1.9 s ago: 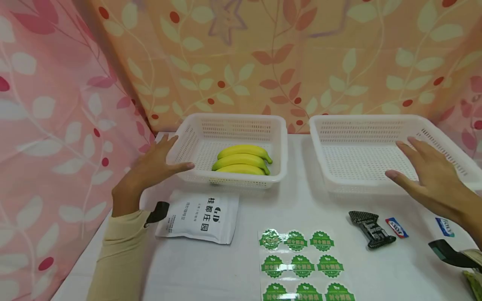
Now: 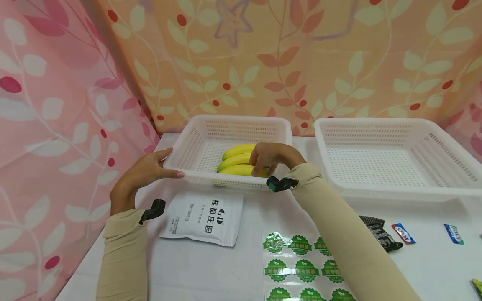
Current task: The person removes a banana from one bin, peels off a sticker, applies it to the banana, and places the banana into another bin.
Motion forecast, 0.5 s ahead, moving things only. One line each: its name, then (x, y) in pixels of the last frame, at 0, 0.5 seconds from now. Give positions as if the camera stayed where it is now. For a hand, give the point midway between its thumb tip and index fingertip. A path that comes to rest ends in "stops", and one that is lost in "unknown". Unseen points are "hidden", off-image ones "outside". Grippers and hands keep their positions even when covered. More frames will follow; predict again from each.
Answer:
yellow banana: (244, 171) (244, 159)
right hand: (249, 173) (252, 159)

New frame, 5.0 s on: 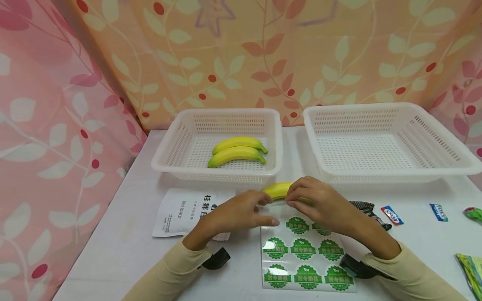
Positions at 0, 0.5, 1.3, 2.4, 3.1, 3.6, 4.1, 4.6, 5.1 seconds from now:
yellow banana: (288, 190) (288, 190) (293, 190) (292, 196) (304, 202) (366, 184) (385, 170) (375, 149) (361, 145)
round green sticker: (279, 212) (282, 204) (292, 193) (289, 195) (307, 200) (366, 182) (386, 167) (376, 146) (357, 142)
left hand: (276, 214) (280, 198) (293, 193) (288, 199) (294, 193) (308, 193) (325, 157) stops
right hand: (288, 208) (288, 205) (297, 193) (289, 198) (310, 205) (370, 185) (391, 170) (383, 151) (366, 146)

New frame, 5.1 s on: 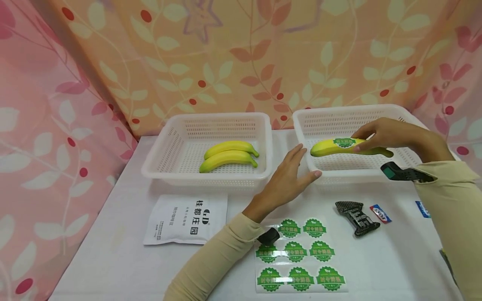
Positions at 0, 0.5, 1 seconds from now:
yellow banana: (349, 146) (349, 160) (349, 165)
round green sticker: (344, 143) (342, 157) (343, 164)
right hand: (354, 147) (353, 159) (355, 163)

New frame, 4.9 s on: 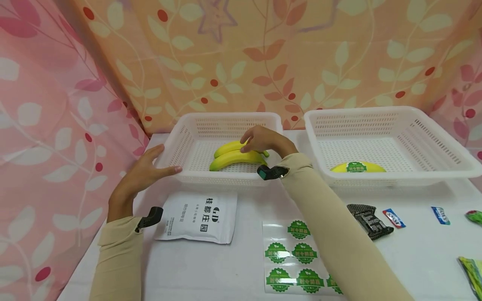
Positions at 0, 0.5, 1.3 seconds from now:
yellow banana: (239, 157) (237, 158) (234, 140)

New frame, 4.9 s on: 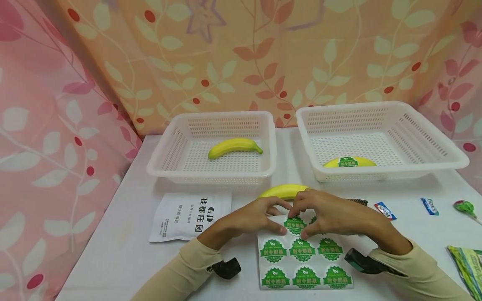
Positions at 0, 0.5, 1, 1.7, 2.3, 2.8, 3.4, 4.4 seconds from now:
yellow banana: (289, 191) (289, 191) (289, 191) (289, 191) (289, 191) (292, 191) (295, 200) (291, 198)
round green sticker: (294, 225) (293, 226) (296, 213) (291, 207) (292, 201) (294, 198) (291, 199) (288, 198)
left hand: (290, 222) (290, 224) (287, 221) (286, 202) (286, 201) (292, 196) (293, 198) (290, 201)
right hand: (292, 234) (293, 233) (306, 217) (295, 204) (298, 201) (299, 196) (297, 196) (290, 202)

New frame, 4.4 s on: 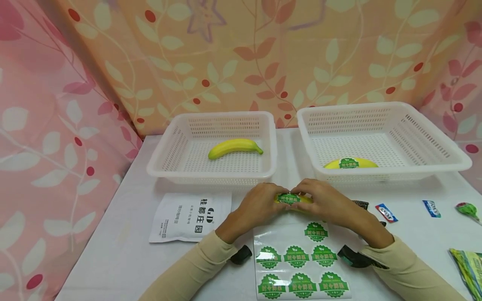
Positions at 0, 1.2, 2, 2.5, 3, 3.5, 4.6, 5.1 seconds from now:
yellow banana: (291, 199) (363, 181) (371, 149) (353, 136) (351, 151) (349, 153) (345, 153) (345, 153)
round green sticker: (288, 199) (365, 177) (375, 148) (354, 132) (347, 146) (346, 149) stops
left hand: (290, 202) (307, 186) (319, 160) unknown
right hand: (291, 203) (370, 180) (382, 152) (361, 137) (356, 149) (359, 151) (324, 174) (324, 175)

